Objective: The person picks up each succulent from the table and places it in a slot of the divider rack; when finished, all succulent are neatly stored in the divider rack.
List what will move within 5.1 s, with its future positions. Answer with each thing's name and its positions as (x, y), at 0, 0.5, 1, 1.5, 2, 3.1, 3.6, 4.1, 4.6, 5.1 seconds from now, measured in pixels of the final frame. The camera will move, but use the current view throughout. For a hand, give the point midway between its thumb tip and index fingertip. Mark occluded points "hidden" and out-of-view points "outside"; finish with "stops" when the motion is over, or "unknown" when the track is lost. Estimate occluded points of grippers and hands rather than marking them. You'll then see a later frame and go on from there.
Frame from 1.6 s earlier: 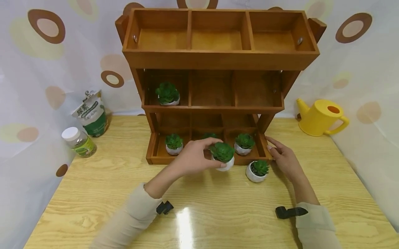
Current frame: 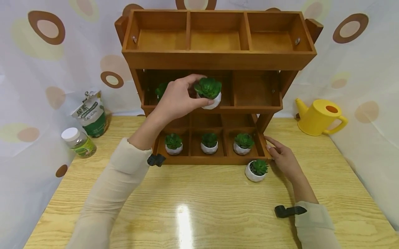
rosette succulent in white pot: (209, 93) (213, 90) (218, 94) (216, 94) stops
left hand: (215, 93) (219, 88) (225, 93) (223, 93) (221, 99) (243, 173) (250, 172) (256, 169) (258, 169) (262, 168)

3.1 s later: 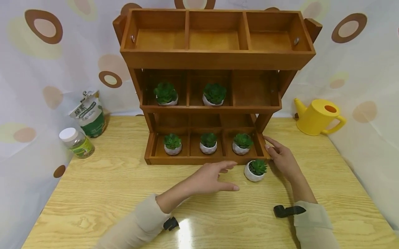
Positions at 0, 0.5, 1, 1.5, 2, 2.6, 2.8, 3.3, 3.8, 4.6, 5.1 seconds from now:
spiky succulent in white pot: (256, 170) (256, 170) (256, 170) (258, 171) (260, 172) (263, 172) (262, 173) (257, 172) (252, 162) (248, 135) (252, 113)
left hand: (242, 173) (249, 172) (255, 169) (257, 169) (261, 168) (267, 169) (265, 169) (262, 168) (256, 159) (252, 133) (255, 111)

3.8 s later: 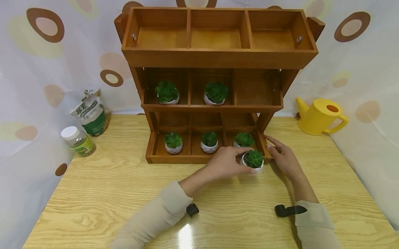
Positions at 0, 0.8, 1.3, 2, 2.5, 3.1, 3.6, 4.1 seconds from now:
spiky succulent in white pot: (253, 162) (249, 135) (254, 113) (257, 94) (266, 88) (269, 89) (271, 92) (267, 94)
left hand: (257, 158) (253, 133) (256, 111) (260, 93) (269, 88) (270, 88) (270, 93) (267, 93)

